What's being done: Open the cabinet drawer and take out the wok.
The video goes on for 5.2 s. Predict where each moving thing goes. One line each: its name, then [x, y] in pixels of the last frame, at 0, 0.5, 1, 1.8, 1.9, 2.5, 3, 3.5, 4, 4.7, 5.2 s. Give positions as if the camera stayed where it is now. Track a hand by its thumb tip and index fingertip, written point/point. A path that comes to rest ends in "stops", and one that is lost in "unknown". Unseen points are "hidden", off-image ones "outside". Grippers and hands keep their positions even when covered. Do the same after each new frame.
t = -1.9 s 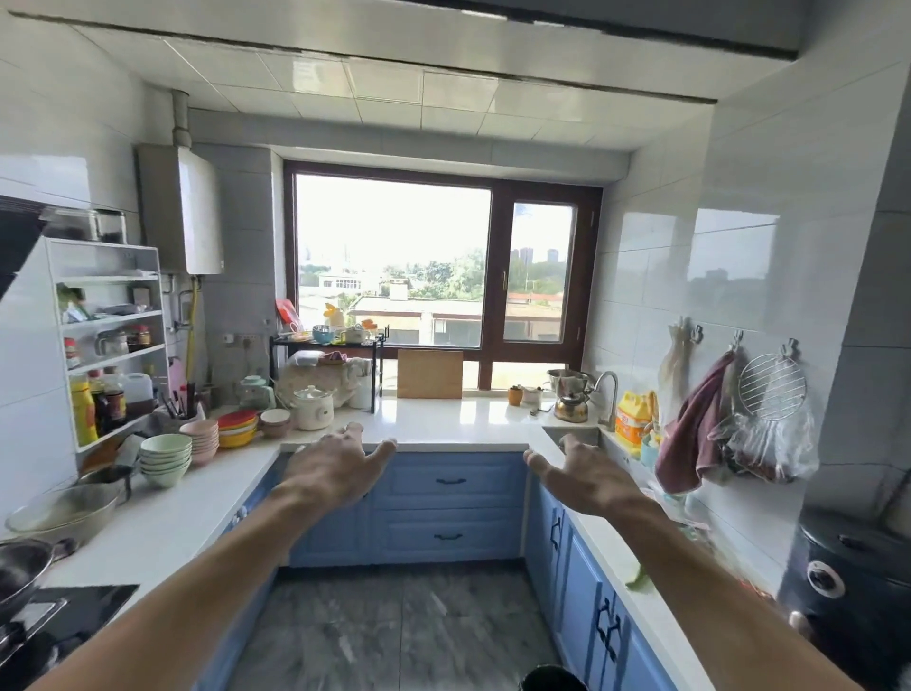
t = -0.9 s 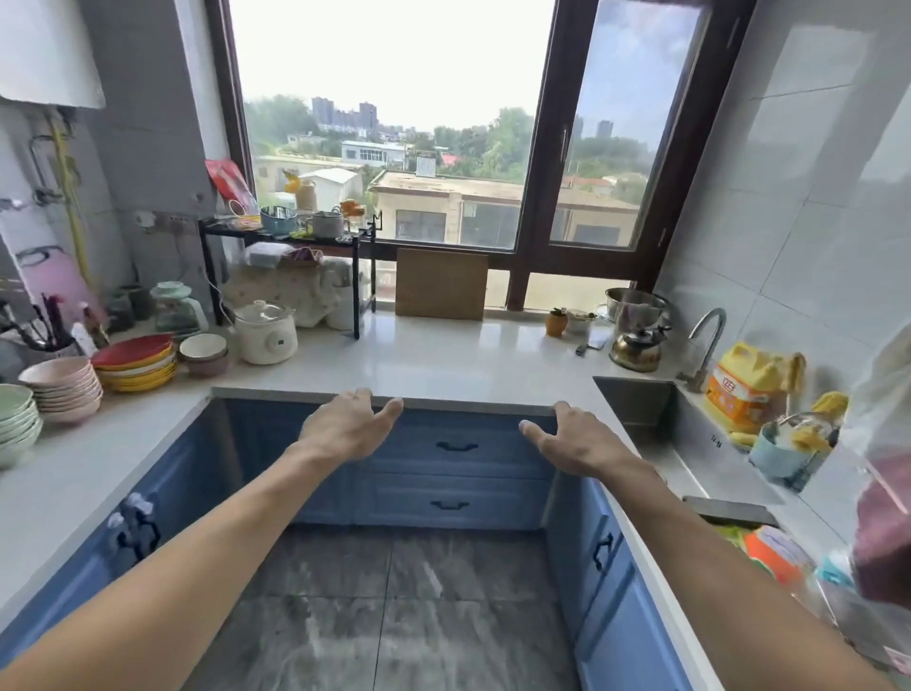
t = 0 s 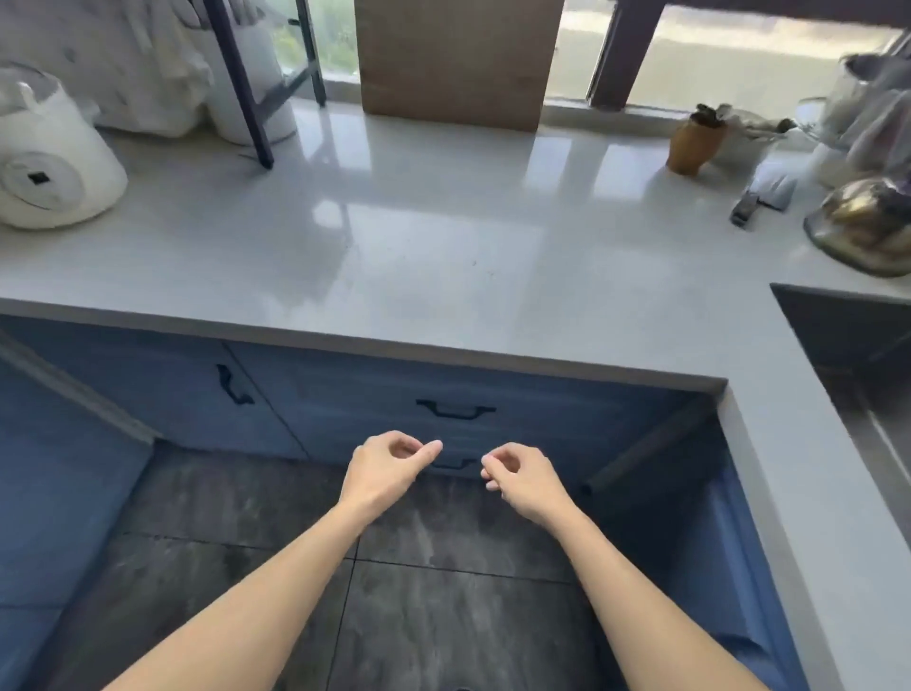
blue drawer with wire rack: [455, 407] [456, 409] [456, 412] [447, 495] [446, 505] [441, 575] [438, 603] [427, 616] stops
black wok with long handle: hidden hidden hidden [433, 380] [433, 380] [433, 380] [433, 380] [433, 380] [433, 380] [428, 467] [429, 475]
left hand: [446, 441]/[429, 458] [453, 408]/[437, 425] [451, 416]/[442, 426] [442, 504]/[433, 513] [443, 514]/[430, 524] [436, 586]/[420, 593] [434, 617]/[414, 628] [407, 663]/[389, 662] [377, 500]/[348, 471] [369, 416]/[342, 382] [350, 419]/[342, 388]
right hand: [485, 461]/[482, 472] [468, 409]/[473, 422] [468, 416]/[471, 431] [460, 499]/[464, 519] [459, 511]/[460, 535] [456, 582]/[460, 590] [454, 611]/[461, 617] [457, 661]/[459, 661] [494, 508]/[511, 501] [494, 477]/[522, 486] [505, 477]/[533, 505]

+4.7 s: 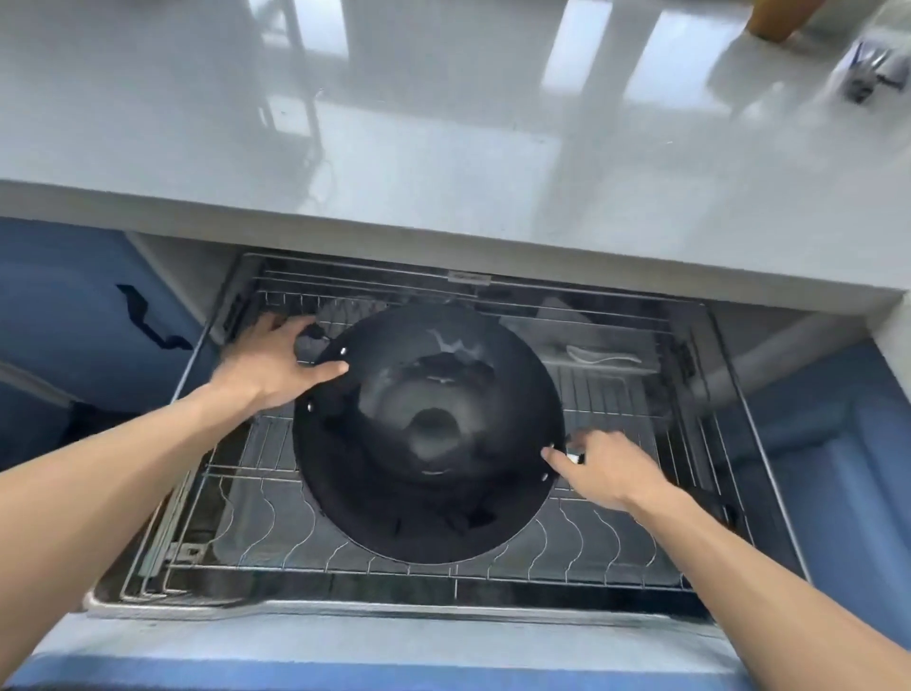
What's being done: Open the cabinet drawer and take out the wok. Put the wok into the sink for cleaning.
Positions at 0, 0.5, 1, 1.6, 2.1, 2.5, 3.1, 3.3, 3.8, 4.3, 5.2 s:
black wok with long handle: [430, 432] [433, 441] [446, 440] [480, 385] [528, 143] [525, 126] [516, 146] [520, 139] [537, 95] stops
left hand: [357, 361]/[316, 315] [330, 367]/[315, 324] [274, 359]/[263, 314] [98, 131]/[85, 53] outside outside [384, 1]/outside outside outside unknown
right hand: [538, 442]/[569, 454] [552, 442]/[593, 479] [610, 437]/[683, 467] outside outside [772, 3]/[815, 49] [699, 62]/[735, 97] [700, 69]/[741, 105] outside unknown

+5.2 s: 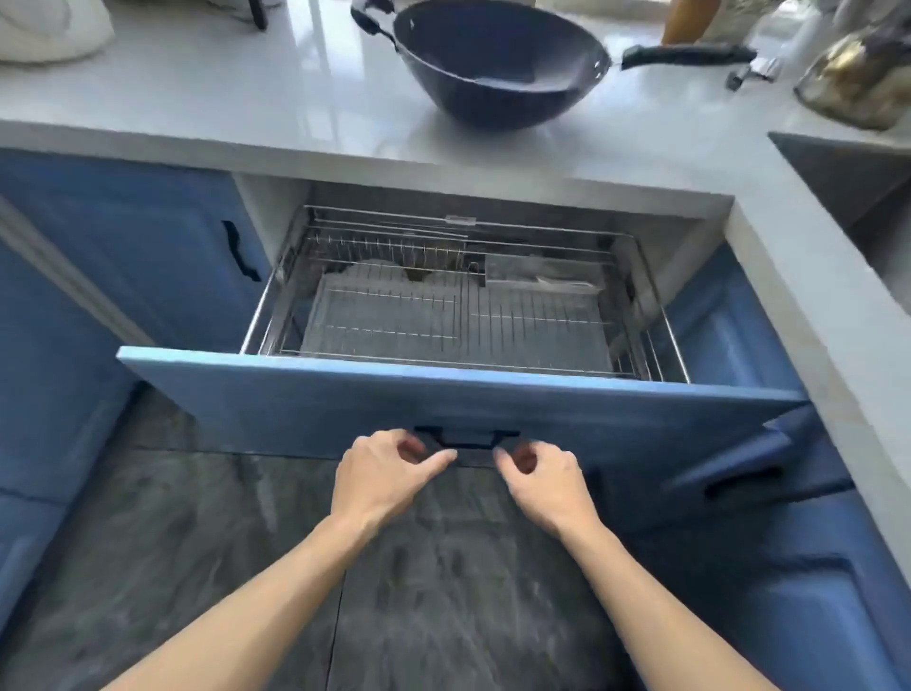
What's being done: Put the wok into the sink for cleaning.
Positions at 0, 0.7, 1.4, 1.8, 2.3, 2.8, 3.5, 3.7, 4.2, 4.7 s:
blue drawer with wire rack: [467, 423] [467, 407] [469, 310] [469, 279] [469, 271] [475, 248] [475, 248] [475, 248] [475, 248] hidden
black wok with long handle: [501, 60] [501, 60] [501, 60] [501, 60] [501, 60] [501, 60] [501, 60] [501, 60] [501, 60] [495, 82]
left hand: [459, 445]/[427, 454] [462, 417]/[441, 428] [466, 314]/[446, 330] [467, 280]/[448, 294] [467, 269]/[449, 283] [455, 240]/[410, 224] outside outside outside [403, 25]/[390, 15]
right hand: [493, 447]/[509, 474] [479, 412]/[487, 432] [483, 314]/[486, 325] [482, 282]/[484, 292] [482, 271]/[485, 283] [502, 248]/[531, 238] outside outside [603, 27]/[622, 55] [609, 68]/[631, 94]

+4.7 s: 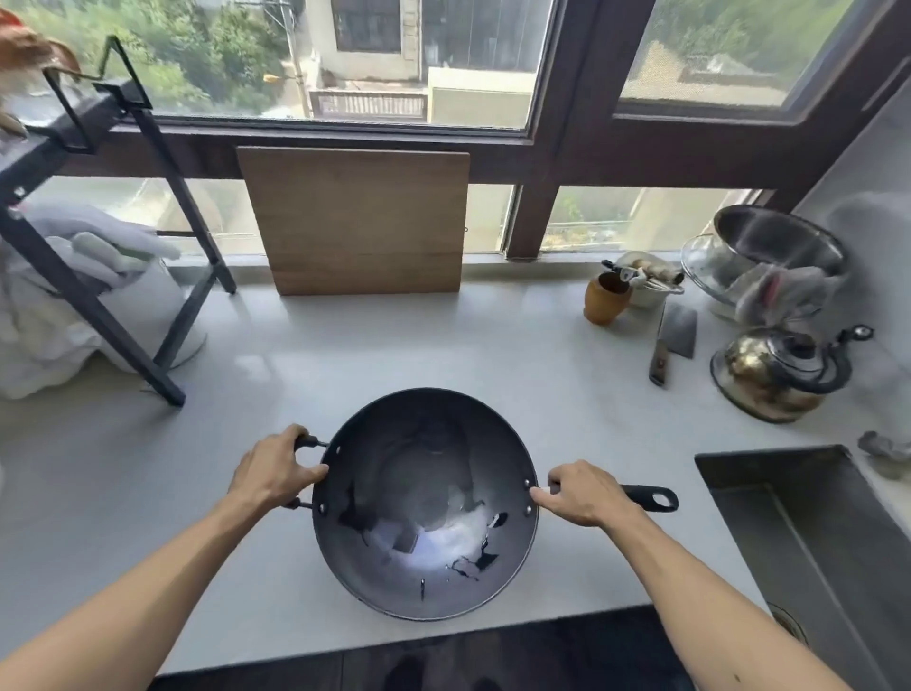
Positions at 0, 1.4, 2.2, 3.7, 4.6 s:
black wok with long handle: [424, 503] [844, 589] [781, 597] [738, 595] [736, 593]
metal faucet lever: [873, 445] [873, 445] [873, 445] [855, 439] [852, 439]
left hand: [323, 469]/[310, 439] [812, 471]/[807, 449] [757, 499]/[750, 466] [899, 460]/[867, 447] [733, 511]/[740, 474]
right hand: [535, 487]/[560, 502] outside outside [851, 689]/outside [852, 689]/outside

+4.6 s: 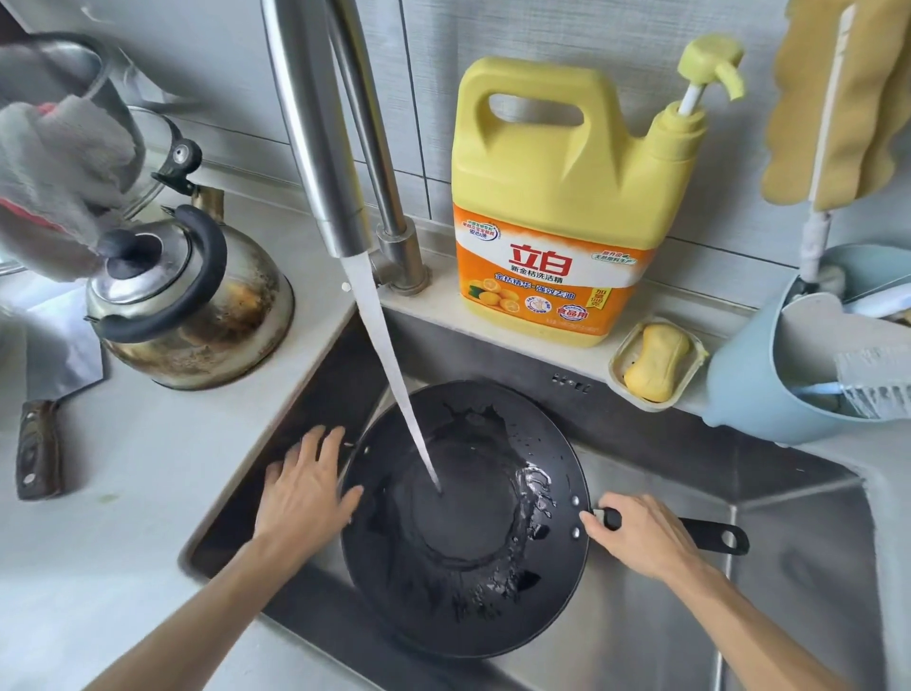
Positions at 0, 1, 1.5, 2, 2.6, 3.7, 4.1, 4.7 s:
black wok with long handle: [464, 517] [497, 512] [480, 486] [471, 460] [449, 460] [481, 532] stops
left hand: [359, 484]/[334, 428] [366, 480]/[344, 435] [335, 482]/[296, 444] [322, 489]/[268, 464] [298, 488]/[248, 457] [360, 488]/[339, 443] [368, 497]/[350, 462] [373, 377]/[356, 371]
right hand: [584, 511]/[614, 526] [652, 535]/[703, 565] [653, 534]/[691, 545] [666, 483]/[706, 480] [643, 471]/[683, 462] [621, 512]/[669, 543] [606, 510]/[646, 537] [606, 519]/[648, 546]

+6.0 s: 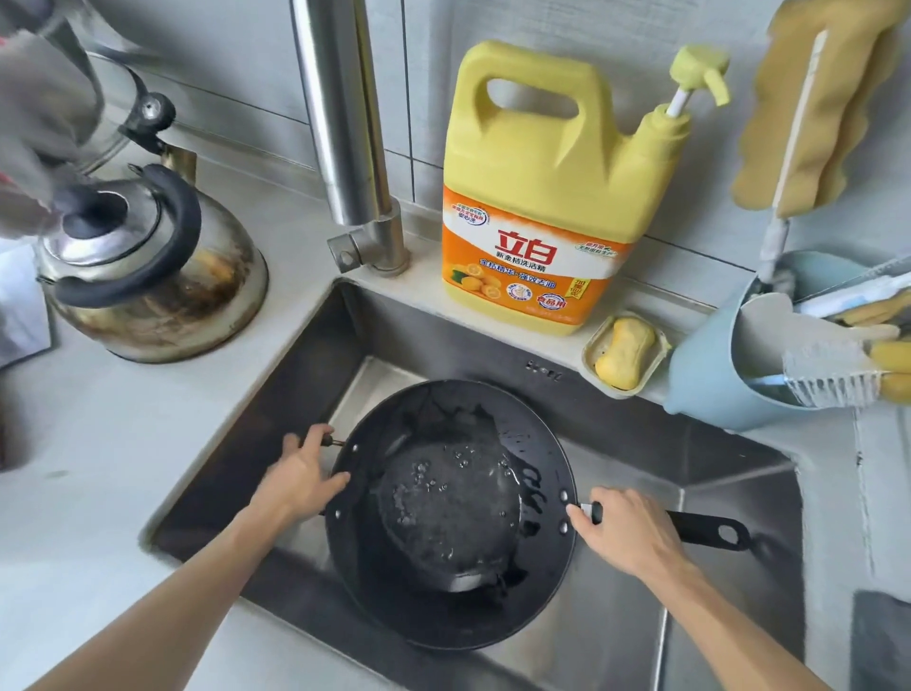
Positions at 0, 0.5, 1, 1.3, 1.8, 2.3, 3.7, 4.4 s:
black wok with long handle: [451, 513] [476, 515] [464, 465] [478, 427] [511, 407] [508, 457] hidden hidden
left hand: [348, 476]/[328, 434] [361, 467]/[349, 433] [327, 412]/[307, 363] [302, 399]/[266, 346] [294, 404]/[223, 357] [300, 418]/[258, 344] unknown
right hand: [572, 505]/[610, 529] [614, 512]/[656, 546] [619, 526]/[650, 558] [653, 506]/[681, 517] [735, 497]/[773, 507] [746, 530]/[774, 555] unknown

